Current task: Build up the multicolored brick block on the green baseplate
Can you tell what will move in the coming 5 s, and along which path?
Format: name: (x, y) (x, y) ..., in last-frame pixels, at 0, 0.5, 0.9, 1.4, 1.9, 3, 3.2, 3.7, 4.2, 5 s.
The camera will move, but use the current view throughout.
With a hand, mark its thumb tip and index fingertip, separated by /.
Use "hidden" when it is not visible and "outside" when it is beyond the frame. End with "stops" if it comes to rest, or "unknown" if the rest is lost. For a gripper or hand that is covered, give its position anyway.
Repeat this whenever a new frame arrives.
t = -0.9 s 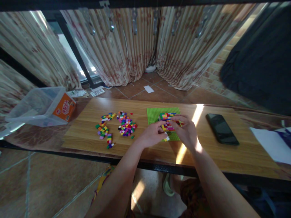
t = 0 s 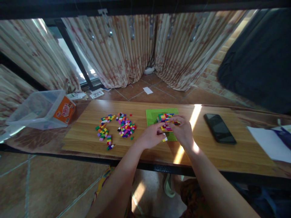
small white brick: (165, 139) (160, 123) (162, 123) (163, 123) (164, 122) (163, 121) (164, 122) (164, 121) (164, 120) hidden
left hand: (165, 137)/(168, 125) (161, 126)/(161, 117) (164, 126)/(164, 118) (165, 126)/(165, 120) (168, 127)/(165, 122) (159, 126)/(164, 122) (160, 127)/(165, 122) (161, 128)/(166, 122) (158, 125)/(162, 122) (161, 124)/(162, 119)
right hand: (169, 122)/(168, 120) (166, 123)/(165, 124) (165, 124)/(164, 128) (166, 124)/(165, 128) (167, 123)/(164, 126) (165, 122)/(167, 127) (165, 123)/(167, 129) (167, 122)/(165, 120) (165, 123)/(163, 121) (162, 123)/(159, 122)

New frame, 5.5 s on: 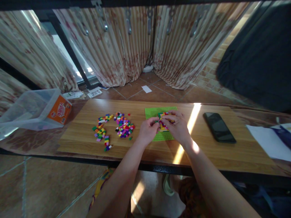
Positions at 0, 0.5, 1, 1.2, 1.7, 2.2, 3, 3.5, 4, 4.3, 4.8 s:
right hand: (163, 119)/(161, 118) (162, 118)/(161, 118) (162, 120)/(161, 118) (162, 121)/(160, 118) (163, 118)/(159, 119) (164, 117)/(162, 115) (165, 116)/(163, 115) (173, 114)/(170, 114) (162, 120)/(157, 119) (166, 117)/(162, 117) (165, 117)/(161, 118)

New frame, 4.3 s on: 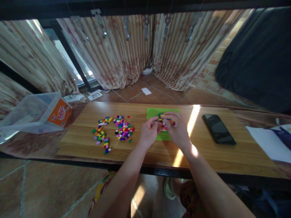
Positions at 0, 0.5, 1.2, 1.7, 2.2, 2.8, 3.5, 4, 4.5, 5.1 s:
small dark green brick: (130, 141) (130, 141) (130, 141) (130, 141) (130, 141) (130, 141) (130, 141) hidden hidden (156, 120)
left hand: (157, 122)/(160, 118) (156, 127)/(162, 119) (158, 128)/(161, 120) (155, 130)/(161, 118) (157, 129)/(162, 123) (158, 129)/(162, 122) (157, 131)/(163, 124) (134, 115)/(138, 111) (130, 114)/(132, 110) (149, 124)/(152, 121)
right hand: (165, 119)/(161, 119) (164, 120)/(160, 120) (165, 119)/(161, 120) (165, 119)/(161, 119) (163, 120)/(160, 121) (165, 119)/(164, 116) (165, 120)/(164, 116) (151, 130)/(148, 128) (131, 144)/(129, 143) (157, 121)/(155, 122)

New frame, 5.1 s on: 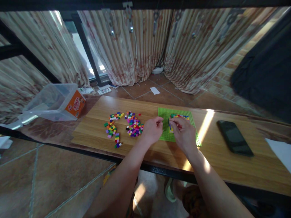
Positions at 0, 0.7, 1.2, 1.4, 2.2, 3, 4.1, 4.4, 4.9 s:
small red brick: (144, 127) (144, 127) (144, 127) (144, 127) hidden hidden (173, 122) (174, 121) (176, 122)
left hand: (161, 123)/(164, 120) (169, 129)/(174, 122) (169, 131)/(173, 121) (169, 131)/(174, 122) (157, 125)/(159, 120) (143, 125)/(144, 126) (172, 124)/(175, 124) (172, 123)/(176, 122) (174, 123)/(177, 123)
right hand: (171, 121)/(168, 122) (175, 120)/(173, 120) (177, 120)/(174, 120) (177, 120)/(174, 120) (176, 121)/(174, 122) (180, 121)/(177, 120) (187, 119)/(184, 118) stops

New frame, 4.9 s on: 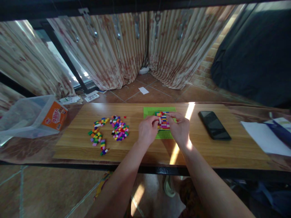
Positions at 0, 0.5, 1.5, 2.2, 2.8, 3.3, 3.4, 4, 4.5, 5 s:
small red brick: (125, 117) (125, 117) (125, 117) (125, 117) (139, 118) (153, 120) (154, 120) (156, 118) (156, 119) hidden
left hand: (157, 122)/(160, 121) (158, 122)/(161, 121) (159, 122)/(156, 120) (117, 120)/(121, 118) (128, 117)/(130, 118) (154, 122)/(153, 122) (155, 122)/(154, 123) (154, 122)/(157, 116) (155, 122)/(157, 115) (155, 121)/(159, 123)

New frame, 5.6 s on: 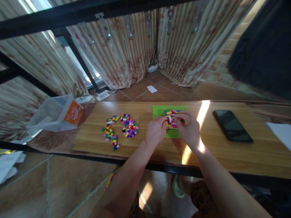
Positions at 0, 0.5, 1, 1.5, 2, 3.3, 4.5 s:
small pink brick: hidden hidden hidden hidden (154, 119) (169, 121) (168, 122)
left hand: (164, 122)/(168, 121) (125, 120)/(127, 119) (123, 123)/(123, 123) (121, 123)/(122, 123) (153, 122)/(157, 117) (170, 125)/(170, 118) (169, 125)/(165, 119)
right hand: (176, 119)/(172, 117) (176, 119)/(173, 118) (175, 119)/(173, 118) (178, 117)/(176, 116) (183, 115)/(181, 114) (182, 115)/(179, 115) (170, 120)/(167, 120)

